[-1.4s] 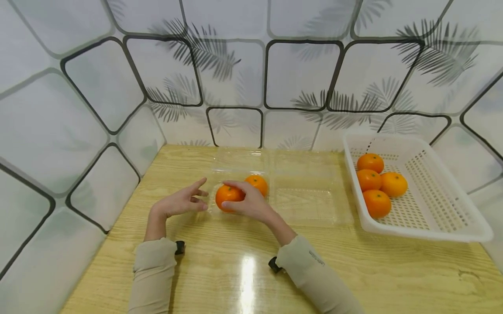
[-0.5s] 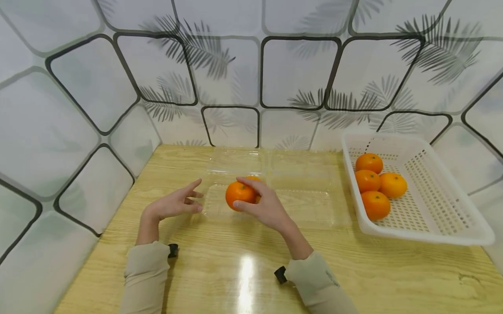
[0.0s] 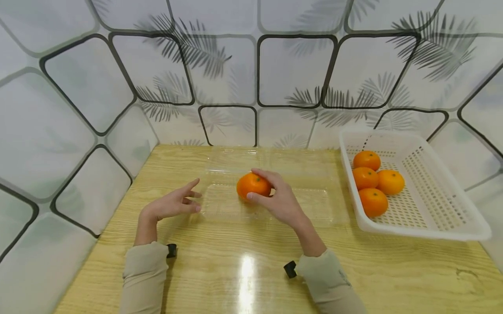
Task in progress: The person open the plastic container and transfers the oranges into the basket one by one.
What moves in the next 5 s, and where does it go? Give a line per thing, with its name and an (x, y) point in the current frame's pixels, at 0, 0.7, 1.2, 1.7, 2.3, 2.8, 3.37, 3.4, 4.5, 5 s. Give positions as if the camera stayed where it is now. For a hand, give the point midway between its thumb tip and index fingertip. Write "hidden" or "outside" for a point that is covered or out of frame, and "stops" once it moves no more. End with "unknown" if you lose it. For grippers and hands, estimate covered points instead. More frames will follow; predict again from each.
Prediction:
large orange: (255, 188) (272, 176) (285, 176) (293, 174) (308, 179) (332, 172) (361, 169) (364, 169) (399, 182) (405, 188)
right hand: (249, 182) (267, 171) (280, 170) (287, 170) (302, 173) (328, 167) (357, 161) (359, 161) (395, 171) (403, 177)

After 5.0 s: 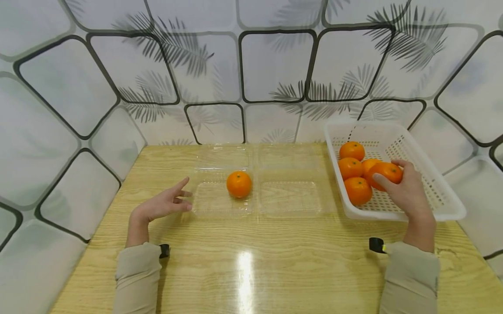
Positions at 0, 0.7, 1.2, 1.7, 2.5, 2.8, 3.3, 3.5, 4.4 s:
large orange: (385, 176) (385, 184) (382, 189) stops
right hand: (384, 166) (385, 174) (382, 181) (381, 183) (380, 176) (373, 172) (367, 166) (362, 167) (352, 165)

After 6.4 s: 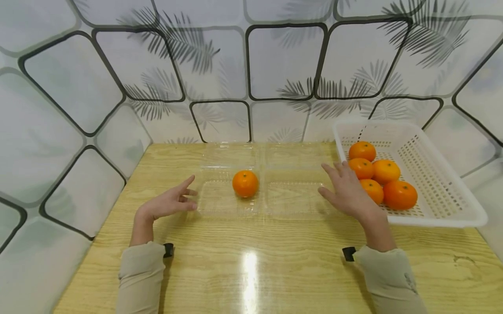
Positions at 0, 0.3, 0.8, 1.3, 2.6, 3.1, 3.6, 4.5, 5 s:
right hand: (321, 176) (319, 177) (315, 178) (311, 179) (287, 185) (276, 185) (263, 186) (245, 184) (238, 188)

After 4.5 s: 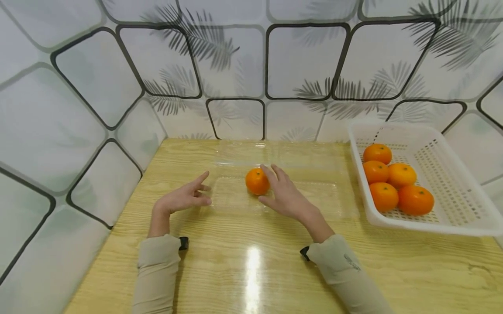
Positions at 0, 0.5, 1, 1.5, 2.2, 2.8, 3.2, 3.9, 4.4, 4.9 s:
small orange: (258, 181) (256, 181) (253, 184) (247, 192) (243, 193) (244, 191) (251, 183) (266, 168) (285, 154) (317, 137)
right hand: (260, 182) (252, 186) (248, 184) (241, 192) (237, 193) (238, 191) (245, 182) (260, 167) (279, 152) (310, 134)

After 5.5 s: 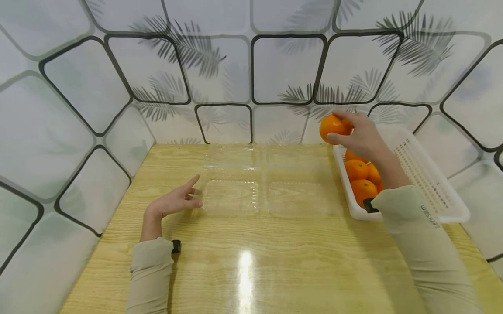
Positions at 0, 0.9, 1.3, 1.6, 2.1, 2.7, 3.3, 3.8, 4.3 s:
small orange: (336, 129) (372, 132) (374, 137) (375, 141) (377, 143) (374, 151) (371, 156) stops
right hand: (330, 123) (368, 123) (371, 128) (372, 133) (375, 135) (372, 143) (367, 151) (370, 150) (372, 138)

